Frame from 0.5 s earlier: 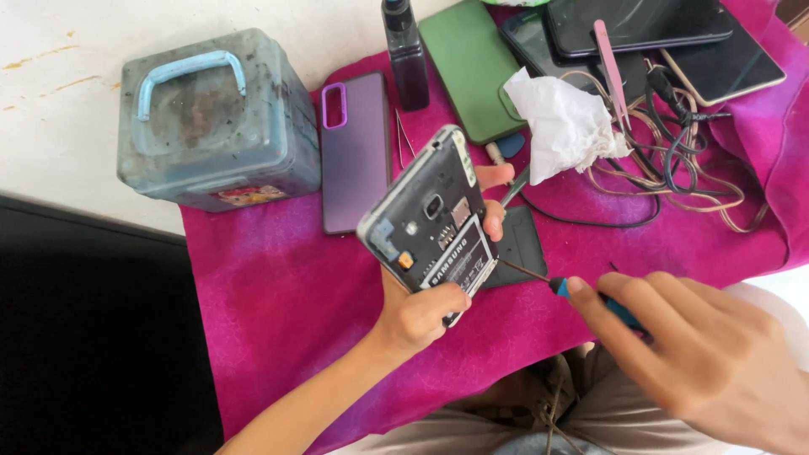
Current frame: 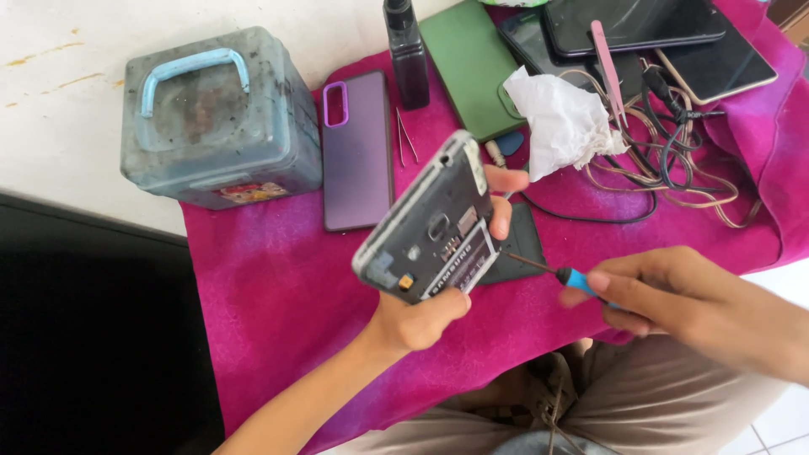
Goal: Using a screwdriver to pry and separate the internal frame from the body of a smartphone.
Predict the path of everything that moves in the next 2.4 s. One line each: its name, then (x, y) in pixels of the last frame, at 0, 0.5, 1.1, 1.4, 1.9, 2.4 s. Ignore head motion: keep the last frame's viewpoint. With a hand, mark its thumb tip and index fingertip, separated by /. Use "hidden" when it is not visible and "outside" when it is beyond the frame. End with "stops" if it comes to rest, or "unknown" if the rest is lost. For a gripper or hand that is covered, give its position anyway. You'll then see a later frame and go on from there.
Samsung smartphone without back cover: (432, 230) (450, 251) (478, 291) (483, 296) (496, 291) (545, 309)
blue-handled screwdriver: (576, 281) (583, 283) (620, 301) (622, 289) (615, 284) (681, 212)
left hand: (471, 287)/(505, 181) (467, 297)/(515, 229) (486, 287)/(516, 203) (485, 294)/(519, 206) (514, 291)/(523, 203) (530, 283)/(602, 261)
right hand: (588, 280)/(612, 334) (609, 304)/(574, 262) (616, 315)/(598, 276) (599, 315)/(592, 251) (595, 296)/(590, 272) (651, 225)/(649, 207)

